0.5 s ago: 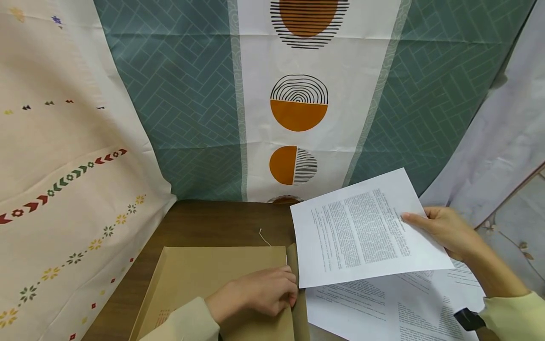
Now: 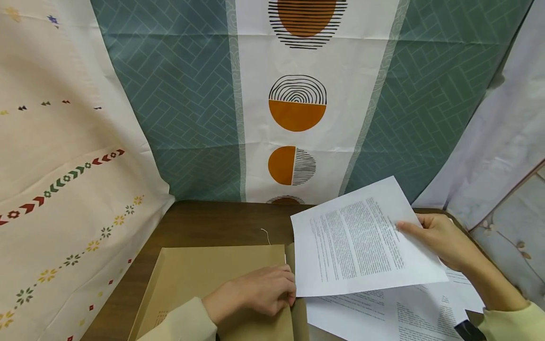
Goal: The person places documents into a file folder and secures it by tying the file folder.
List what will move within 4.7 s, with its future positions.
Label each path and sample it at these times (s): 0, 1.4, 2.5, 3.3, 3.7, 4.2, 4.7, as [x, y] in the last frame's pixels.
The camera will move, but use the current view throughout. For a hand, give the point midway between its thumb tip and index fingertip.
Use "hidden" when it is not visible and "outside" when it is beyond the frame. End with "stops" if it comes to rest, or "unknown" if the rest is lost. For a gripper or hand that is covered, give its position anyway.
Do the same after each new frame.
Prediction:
printed paper sheet: [362, 241] [343, 289] [318, 292] [310, 292] [303, 293] [301, 294] [298, 304]
right hand: [396, 226] [379, 278] [336, 289] [325, 296] [306, 294] [303, 296] [297, 294]

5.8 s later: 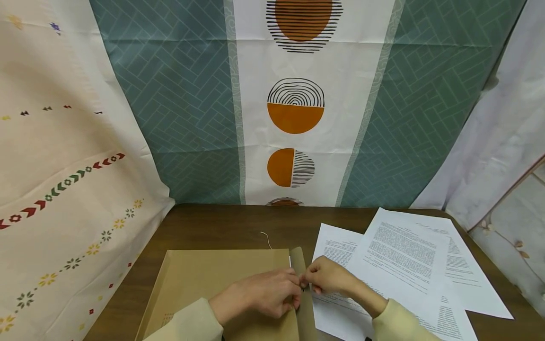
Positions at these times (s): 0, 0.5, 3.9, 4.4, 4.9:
printed paper sheet: [398, 262] [398, 262] hidden hidden [353, 235]
right hand: [303, 286] [346, 264] unknown

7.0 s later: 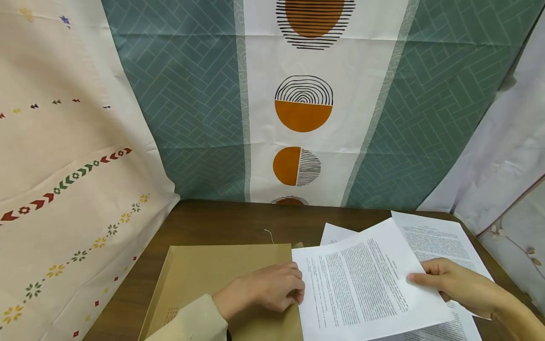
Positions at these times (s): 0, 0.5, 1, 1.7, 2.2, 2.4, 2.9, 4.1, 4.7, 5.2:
printed paper sheet: hidden [352, 283] [337, 287] [321, 290] [319, 291] [316, 292] [309, 293] [303, 301] hidden hidden

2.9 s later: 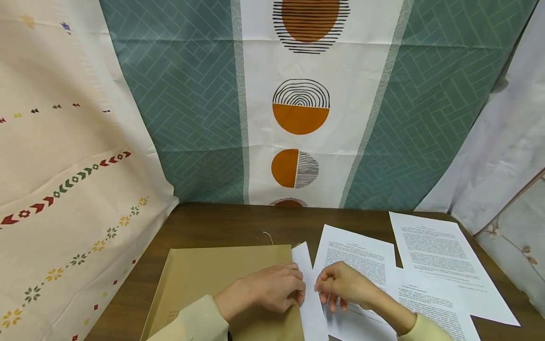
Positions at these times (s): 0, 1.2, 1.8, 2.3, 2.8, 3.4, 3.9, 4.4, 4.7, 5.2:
right hand: [315, 293] [304, 296] [302, 289] [315, 274] [357, 264] [404, 252] [398, 239] [371, 239] [360, 242] [358, 242]

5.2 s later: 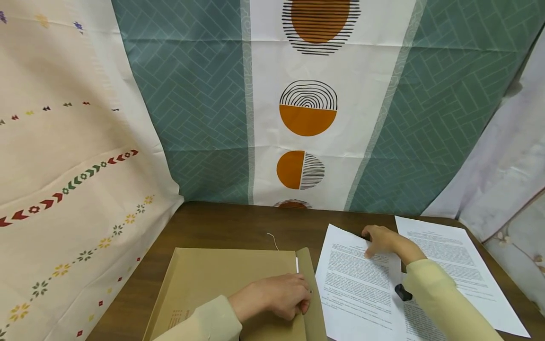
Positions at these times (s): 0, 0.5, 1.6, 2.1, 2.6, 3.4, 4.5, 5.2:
printed paper sheet: [359, 282] [359, 279] [375, 272] [386, 265] [388, 254] [393, 234] [371, 241] [374, 273]
right hand: [363, 246] [364, 244] [390, 238] [413, 235] unknown

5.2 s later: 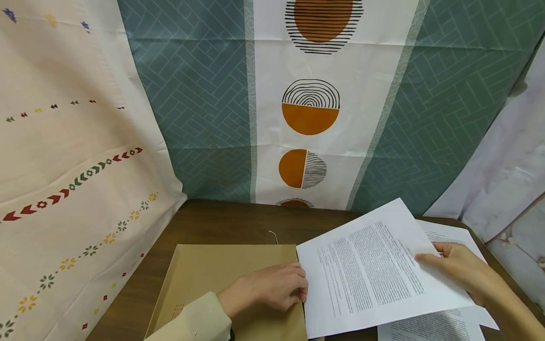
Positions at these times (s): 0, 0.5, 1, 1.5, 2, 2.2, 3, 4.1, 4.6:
printed paper sheet: [375, 271] [368, 281] [349, 287] [334, 289] [325, 292] [325, 293] [320, 294] [314, 295] [314, 296]
right hand: [415, 253] [402, 268] [383, 279] [361, 287] [347, 295] [349, 291] [330, 290] [314, 291] [315, 295]

